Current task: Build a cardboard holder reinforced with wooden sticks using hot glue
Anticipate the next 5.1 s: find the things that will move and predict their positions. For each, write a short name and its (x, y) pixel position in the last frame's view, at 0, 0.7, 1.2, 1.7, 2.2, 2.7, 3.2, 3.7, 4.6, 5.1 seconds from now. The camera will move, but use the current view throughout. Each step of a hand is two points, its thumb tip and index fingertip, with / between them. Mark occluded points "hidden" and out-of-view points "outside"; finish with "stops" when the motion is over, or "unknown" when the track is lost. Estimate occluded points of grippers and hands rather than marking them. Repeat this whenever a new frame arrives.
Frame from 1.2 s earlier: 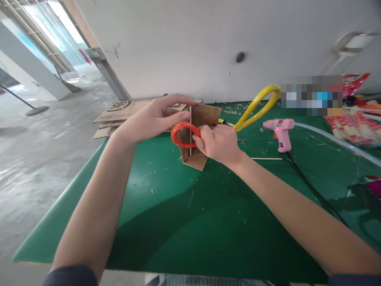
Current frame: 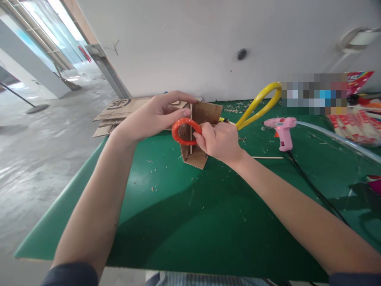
scissors with orange and yellow handles: (230, 129) (230, 130) (233, 133) (253, 119) (238, 125) (235, 124) (240, 126) stops
cardboard holder: (197, 137) (197, 137) (202, 131) (195, 131) (196, 129) (193, 127) (196, 132) (198, 136) (201, 139) (201, 139)
wooden stick: (263, 157) (263, 157) (263, 157) (263, 157) (263, 157) (263, 157) (227, 153) (246, 111) (229, 131) (228, 134)
left hand: (192, 112)/(199, 103) (193, 112)/(200, 103) (195, 111)/(201, 102) (190, 109)/(191, 102) (193, 129)/(195, 99) (189, 133)/(190, 98) unknown
right hand: (195, 133)/(201, 133) (194, 136)/(201, 136) (191, 145)/(199, 143) (237, 98)/(234, 106) (224, 120)/(225, 125) (223, 125)/(224, 130) (237, 152)/(230, 154) (251, 78)/(253, 113) (222, 112)/(229, 131) (223, 112)/(226, 132)

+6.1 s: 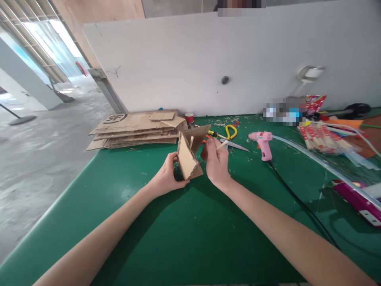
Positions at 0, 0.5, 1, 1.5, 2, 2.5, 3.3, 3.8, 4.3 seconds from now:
cardboard holder: (192, 153) (192, 154) (201, 167) (198, 195) (195, 195) (197, 194) (205, 187) (204, 183) (205, 182)
wooden stick: (218, 149) (225, 156) (234, 173) (207, 188) (200, 186) (203, 183) (210, 177) (207, 177) (206, 175)
left hand: (189, 180)/(181, 154) (185, 176)/(175, 151) (182, 178)/(186, 157) (176, 153)/(182, 154) (174, 155)/(181, 151) (174, 154)/(181, 151) (181, 159)/(183, 154) stops
right hand: (210, 138)/(210, 153) (197, 158)/(198, 159) (201, 160)/(200, 157) (189, 164)/(188, 165) (182, 163)/(183, 163) (185, 162)/(184, 164) (191, 165)/(187, 163) (189, 158)/(189, 165) (186, 159)/(189, 165)

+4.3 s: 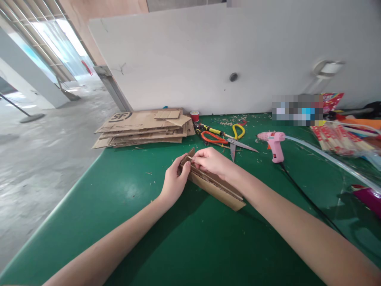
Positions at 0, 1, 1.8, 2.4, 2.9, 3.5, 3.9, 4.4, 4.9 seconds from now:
cardboard holder: (213, 184) (212, 183) (214, 182) (214, 183) (214, 182) (219, 189) (217, 185) (220, 184) (220, 189)
wooden stick: (216, 178) (216, 178) (215, 173) (204, 166) (196, 160) (195, 159) (195, 159) (204, 167) (226, 177)
left hand: (189, 163)/(190, 155) (189, 162)/(188, 154) (189, 162)/(188, 153) (189, 162)/(188, 152) (188, 162)/(187, 152) (191, 162)/(186, 151) (189, 160)/(190, 156) (190, 163)/(190, 165) (183, 160)/(182, 166)
right hand: (193, 159)/(196, 166) (193, 159)/(197, 165) (191, 159)/(195, 162) (194, 158)/(195, 164) (190, 157)/(196, 162) (194, 156)/(195, 163) (194, 158)/(196, 167) (196, 163)/(196, 171) (196, 168)/(195, 173)

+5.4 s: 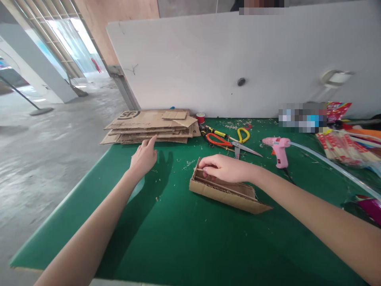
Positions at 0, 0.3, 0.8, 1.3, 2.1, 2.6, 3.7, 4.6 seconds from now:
cardboard holder: (224, 191) (222, 193) (207, 192) (221, 166) (205, 138) (206, 147) (210, 154) (214, 149)
wooden stick: (226, 178) (222, 180) (205, 185) (224, 154) (213, 134) (212, 143) (217, 152) (217, 147)
left hand: (158, 149)/(157, 142) (191, 182)/(201, 161) (194, 186)/(191, 179) (207, 190)/(207, 190) (210, 168)/(211, 168) (207, 190)/(203, 188) (224, 132)/(229, 122) (215, 129)/(211, 136)
right hand: (205, 171)/(200, 176) (203, 175)/(197, 182) (203, 179)/(198, 187) (217, 179)/(212, 189) (212, 155)/(211, 159) (212, 161)/(211, 165) (213, 163)/(211, 166) (273, 148)/(275, 153)

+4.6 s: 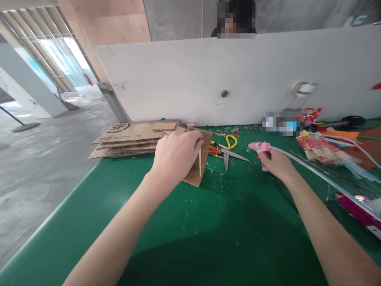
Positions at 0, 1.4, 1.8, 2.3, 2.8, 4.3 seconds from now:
pink hot glue gun: (263, 150) (224, 172) (222, 173) (223, 173) (223, 172) (226, 170)
left hand: (198, 140)/(195, 147) (195, 139)/(196, 140) (196, 140)/(197, 142) (197, 140)/(198, 142) (198, 140)/(199, 142) (201, 141)/(204, 142)
right hand: (257, 154)/(260, 158) (222, 179)/(228, 184) (221, 181)/(231, 186) (221, 181)/(222, 181) (223, 181)/(221, 182) (226, 180)/(224, 176)

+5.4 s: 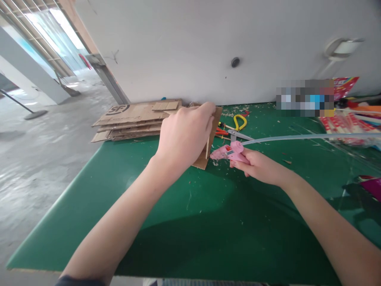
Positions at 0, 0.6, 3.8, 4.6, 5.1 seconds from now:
cardboard holder: (205, 140) (201, 136) (200, 136) stops
pink hot glue gun: (232, 153) (232, 151) (231, 144) (224, 156) (218, 163)
left hand: (207, 118)/(213, 116) (209, 135)/(220, 108) (198, 134)/(214, 109) unknown
right hand: (231, 162)/(227, 159) (231, 160)/(230, 162) (229, 153)/(235, 157) (225, 167)/(218, 162) (221, 171)/(210, 163)

